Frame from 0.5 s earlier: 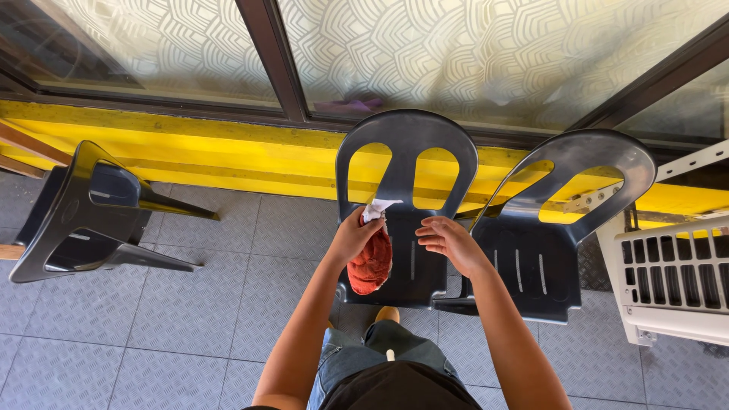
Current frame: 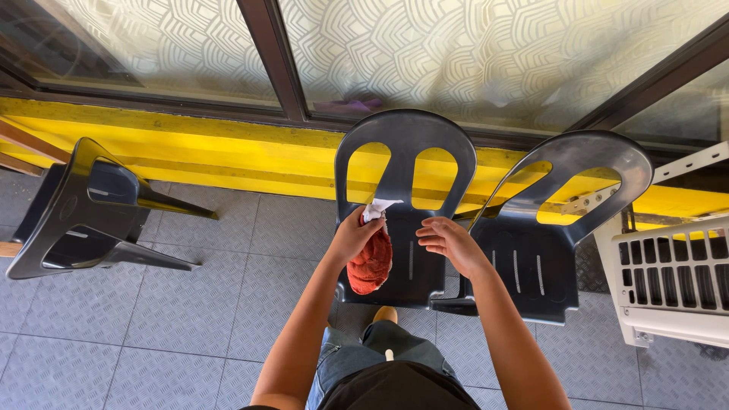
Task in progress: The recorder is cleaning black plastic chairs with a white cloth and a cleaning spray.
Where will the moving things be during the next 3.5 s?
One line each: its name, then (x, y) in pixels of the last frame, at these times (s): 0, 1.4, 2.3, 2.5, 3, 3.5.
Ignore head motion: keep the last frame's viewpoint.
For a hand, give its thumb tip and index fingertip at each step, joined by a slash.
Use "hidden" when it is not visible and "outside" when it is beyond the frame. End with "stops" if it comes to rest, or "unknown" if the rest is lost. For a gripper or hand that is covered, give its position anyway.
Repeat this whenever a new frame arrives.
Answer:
red-orange cloth bunched with a white wipe: (370, 253) (355, 256) (126, 315) (91, 312) (23, 260) outside
left hand: (382, 220)/(379, 211) (357, 225)/(355, 216) (112, 282)/(120, 276) (72, 281)/(79, 273) (1, 232)/(8, 223) outside
right hand: (436, 220)/(423, 223) (412, 214)/(400, 217) (183, 243)/(183, 247) (125, 244)/(127, 247) (64, 198)/(65, 206) outside

